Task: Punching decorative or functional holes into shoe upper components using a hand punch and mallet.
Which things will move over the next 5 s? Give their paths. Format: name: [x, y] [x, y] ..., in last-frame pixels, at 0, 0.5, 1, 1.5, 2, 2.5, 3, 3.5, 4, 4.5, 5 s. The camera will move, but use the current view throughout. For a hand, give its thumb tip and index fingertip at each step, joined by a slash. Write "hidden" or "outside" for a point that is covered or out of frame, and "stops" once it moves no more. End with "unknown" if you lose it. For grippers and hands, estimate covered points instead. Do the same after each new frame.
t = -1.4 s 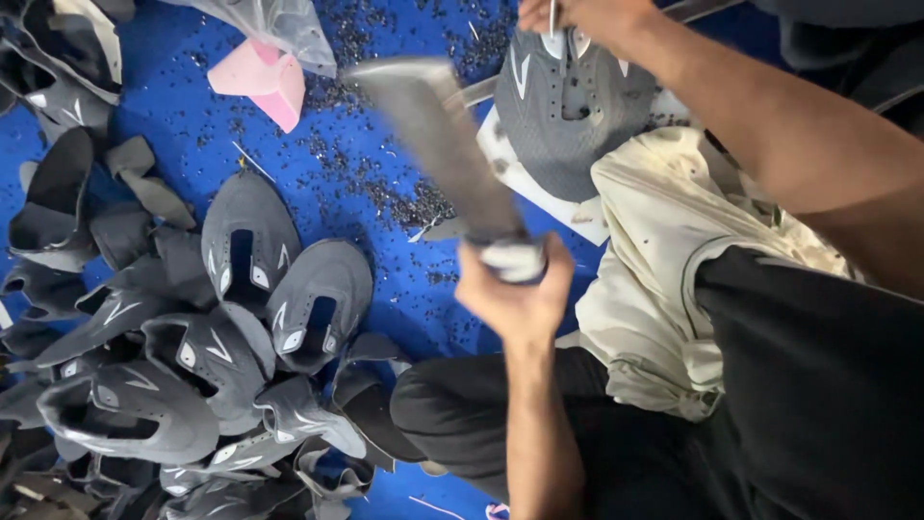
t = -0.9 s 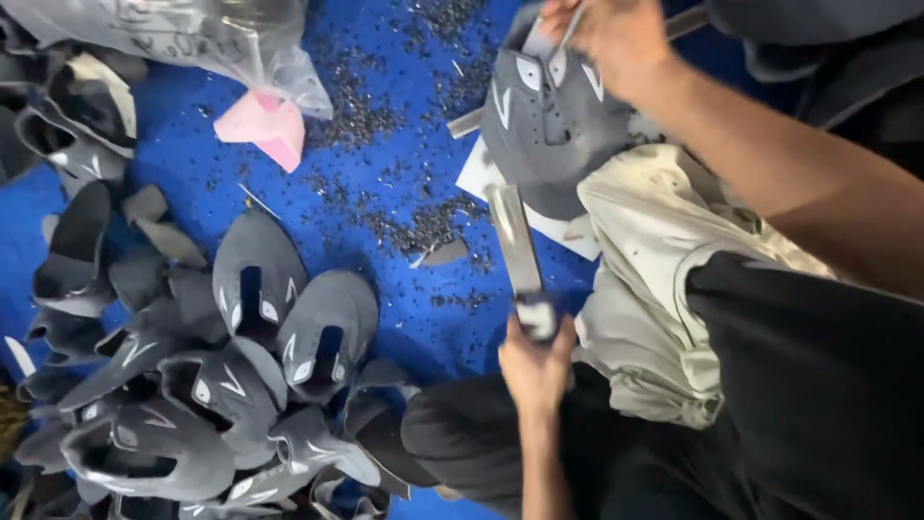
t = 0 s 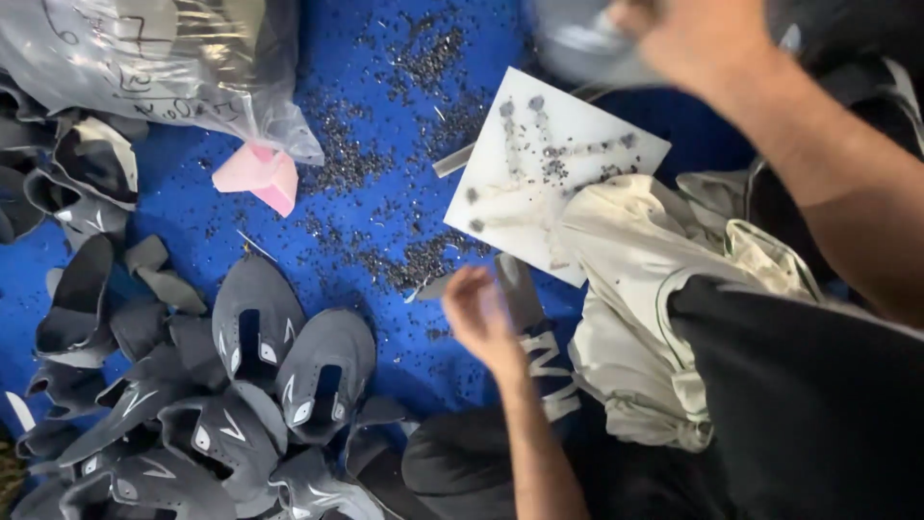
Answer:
flat metal bar mallet with wrapped handle: [534, 335] [534, 335] [534, 335] [534, 335] [526, 314] [476, 300] [517, 239] [440, 448] [387, 309] [503, 207] [517, 194]
thin metal hole punch: hidden hidden hidden hidden [553, 97] [525, 131] [545, 111] [529, 117] [526, 93] [536, 81] [533, 112]
gray shoe upper with white markings: [592, 36] [563, 226] [507, 52] [523, 147] stops
left hand: [486, 290]/[473, 268] [533, 252]/[528, 225] [457, 107]/[460, 74] [537, 242]/[542, 195] [569, 329]/[508, 306] [544, 355]/[481, 322] [561, 287]/[535, 276] [522, 347]/[469, 361] [517, 293]/[474, 296] [556, 258]/[527, 251] [562, 252]/[529, 244]
right hand: [623, 39]/[630, 19] [587, 179]/[538, 166] [581, 53]/[542, 17] [612, 187]/[568, 145] [545, 119]/[534, 112] [525, 138]/[527, 139] [539, 129]/[538, 134] [533, 125]/[527, 131] [517, 80]/[512, 91] [533, 75]/[522, 87] [528, 105]/[521, 111]

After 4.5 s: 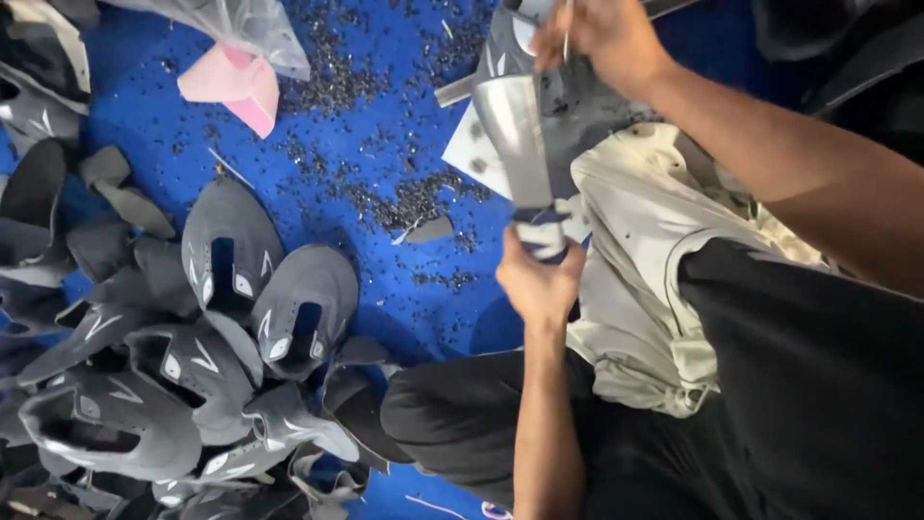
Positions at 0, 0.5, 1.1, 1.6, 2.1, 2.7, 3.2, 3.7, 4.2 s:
flat metal bar mallet with wrapped handle: [525, 170] [542, 157] [523, 173] [415, 469] [388, 297] [397, 422] [355, 401] [379, 302] [536, 323]
thin metal hole punch: [567, 29] [560, 65] [571, 21] [527, 84] [528, 57] [526, 38] [530, 24] [530, 21] outside
left hand: [570, 231]/[538, 221] [575, 226]/[540, 214] [570, 232]/[539, 222] [525, 359]/[460, 347] [533, 263]/[490, 265] [518, 281]/[463, 294] [527, 270]/[467, 278] [536, 268]/[482, 263] [547, 339]/[515, 332]
right hand: [566, 21]/[551, 34] [556, 56]/[547, 62] [560, 22]/[560, 24] [517, 88]/[515, 94] [520, 45]/[520, 53] [515, 47]/[510, 52] [517, 13]/[513, 18] outside/[505, 16] [599, 0]/outside

